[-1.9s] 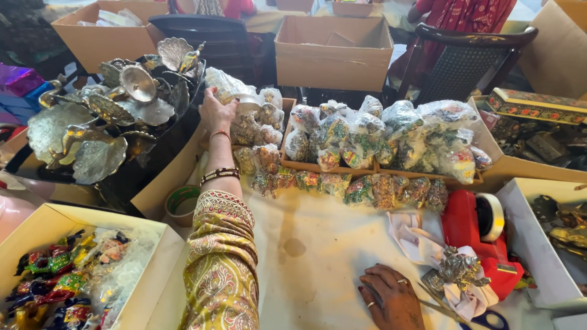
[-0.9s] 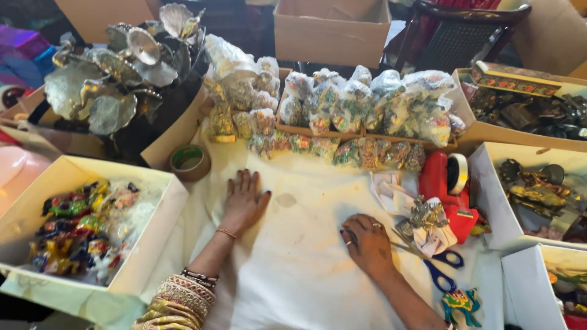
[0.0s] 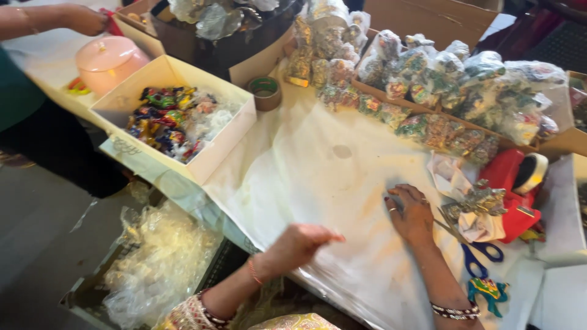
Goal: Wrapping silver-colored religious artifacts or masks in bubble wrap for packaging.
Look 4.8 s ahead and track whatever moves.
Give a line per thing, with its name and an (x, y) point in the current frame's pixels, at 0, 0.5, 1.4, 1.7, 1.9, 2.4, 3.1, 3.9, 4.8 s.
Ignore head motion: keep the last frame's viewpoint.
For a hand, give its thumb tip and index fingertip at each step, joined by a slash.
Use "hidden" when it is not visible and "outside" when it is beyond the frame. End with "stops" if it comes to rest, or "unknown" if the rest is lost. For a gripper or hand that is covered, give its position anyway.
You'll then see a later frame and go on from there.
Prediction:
small metal deity figurine: (476, 203) (476, 203) (476, 203) (476, 203) (476, 203) (476, 203) (476, 203) hidden (408, 206)
pale pink cloth: (461, 197) (461, 197) (461, 197) (461, 197) (461, 197) (461, 197) (461, 197) (461, 197) (470, 209)
left hand: (327, 243)/(339, 242) (83, 178)/(51, 172) (255, 216)/(251, 199) (250, 243)/(242, 222) (232, 259)/(226, 232) (207, 264)/(200, 254) (334, 188)/(341, 178) (366, 185)/(371, 167) (337, 156)/(352, 149)
right hand: (389, 201)/(391, 192) (392, 201)/(395, 191) (393, 194)/(394, 186) (395, 191)/(398, 186) (399, 189)/(399, 183) (402, 188)/(403, 184) (398, 199)/(399, 191) (475, 192)/(498, 181) (415, 194)/(432, 181)

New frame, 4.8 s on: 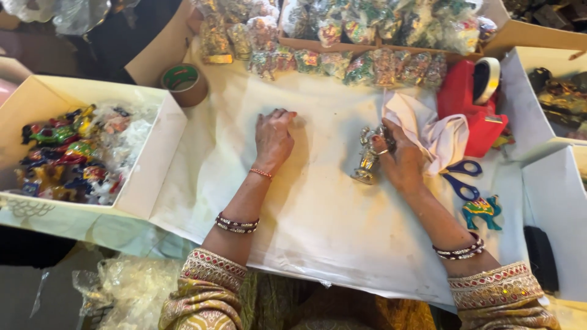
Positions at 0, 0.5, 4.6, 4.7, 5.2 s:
small metal deity figurine: (371, 153) (349, 155) stops
pale pink cloth: (429, 135) (418, 121) hidden hidden hidden
clear bubble wrap sheet: hidden hidden (141, 281) (154, 278) (193, 283)
left hand: (285, 128)/(297, 116) (283, 129)/(283, 121) (123, 276)/(120, 266) (129, 273)/(127, 262) (191, 278)/(186, 260)
right hand: (373, 139)/(385, 120) (394, 128)/(400, 121) (324, 207)/(324, 199) (303, 244)/(292, 235) (219, 317)/(206, 285)

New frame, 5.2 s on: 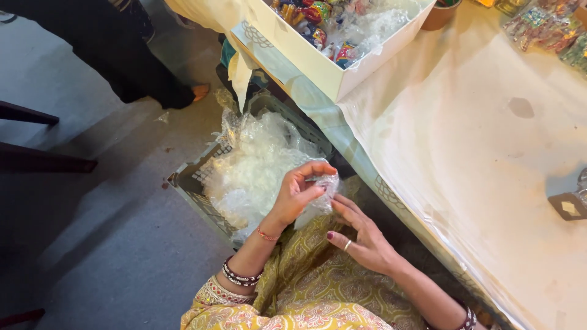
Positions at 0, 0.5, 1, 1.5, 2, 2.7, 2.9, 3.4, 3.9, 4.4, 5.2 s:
small metal deity figurine: (575, 197) (575, 197) (575, 197) (575, 197) (575, 197) (581, 216) outside outside stops
clear bubble wrap sheet: (320, 192) (367, 201) (563, 187) (509, 166) (572, 178) (538, 92) (536, 155) (536, 178) (526, 196) (516, 189) (497, 200)
left hand: (320, 187)/(328, 171) (279, 170)/(273, 165) (236, 184)/(224, 176) (281, 153)/(279, 145) (529, 179)/(526, 161) (536, 139)/(540, 131) (517, 199)/(523, 190) (516, 235)/(532, 224) (538, 201)/(505, 196) (502, 236)/(534, 200) (515, 176)/(537, 153)
right hand: (329, 234)/(327, 202) (396, 267)/(391, 220) (583, 263)/(584, 223) (547, 217)/(536, 190) (556, 233)/outside (537, 230)/(551, 219) (583, 234)/outside (542, 231)/(565, 211) (560, 231)/(570, 231) (513, 232)/(537, 210) (487, 240)/(524, 207)

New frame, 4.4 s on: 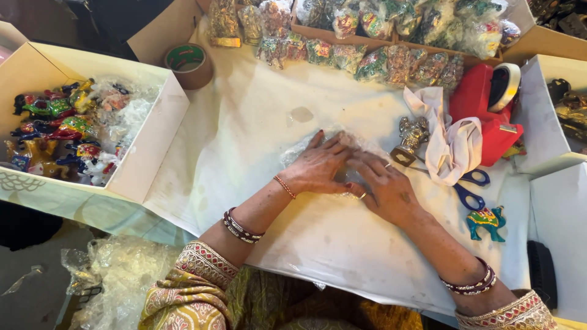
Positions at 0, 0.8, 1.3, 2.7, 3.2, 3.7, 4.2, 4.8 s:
clear bubble wrap sheet: (335, 151) (331, 167) (330, 166) (343, 154) (342, 158) (340, 161) (344, 183) (348, 185)
left hand: (352, 192)/(356, 149) (332, 140)/(333, 115) (327, 146)/(324, 119) (325, 113)/(325, 117) (325, 117)/(318, 128) (329, 115)/(317, 125) (355, 148)/(358, 151) (353, 149)/(355, 152)
right hand: (351, 187)/(353, 160) (343, 202)/(352, 159) (345, 207)/(347, 164) (377, 158)/(371, 158) (380, 156)/(373, 165) (377, 160)/(373, 175) (364, 169)/(376, 141) (368, 168)/(371, 169)

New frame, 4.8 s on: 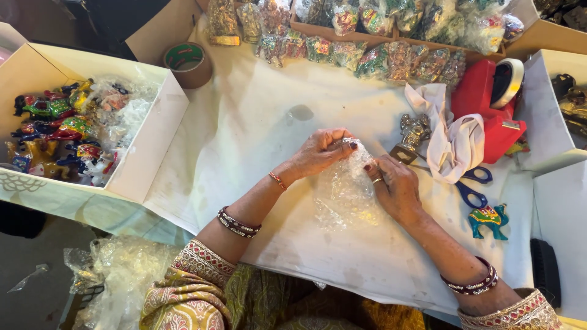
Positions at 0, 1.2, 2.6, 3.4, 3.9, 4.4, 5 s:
clear bubble wrap sheet: (349, 183) (364, 179) (361, 187) (362, 167) (360, 178) (355, 157) (354, 165)
left hand: (354, 147)/(355, 150) (367, 177)/(366, 157) (363, 175)/(361, 173) (356, 144)/(356, 146) (363, 153)/(355, 156) (356, 145)/(353, 144) (362, 156)/(351, 160)
right hand: (368, 166)/(372, 167) (385, 156)/(386, 148) (377, 166)/(375, 163) (385, 155)/(381, 151) (384, 156)/(387, 164) (367, 169)/(366, 157) (373, 162)/(373, 170)

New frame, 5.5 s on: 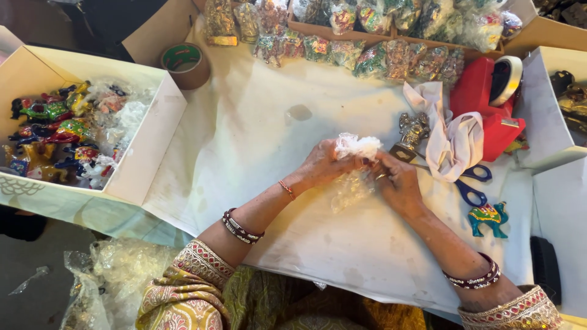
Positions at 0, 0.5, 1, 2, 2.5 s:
clear bubble wrap sheet: (354, 167) (361, 161) (361, 155) (362, 180) (354, 182)
left hand: (362, 161)/(359, 155) (362, 155)/(348, 167) (352, 141)/(352, 140) (360, 154)/(356, 152) (357, 149)/(356, 147)
right hand: (377, 166)/(368, 155) (380, 156)/(380, 162) (380, 157)/(378, 155) (374, 160)/(375, 166) (368, 166)/(367, 153)

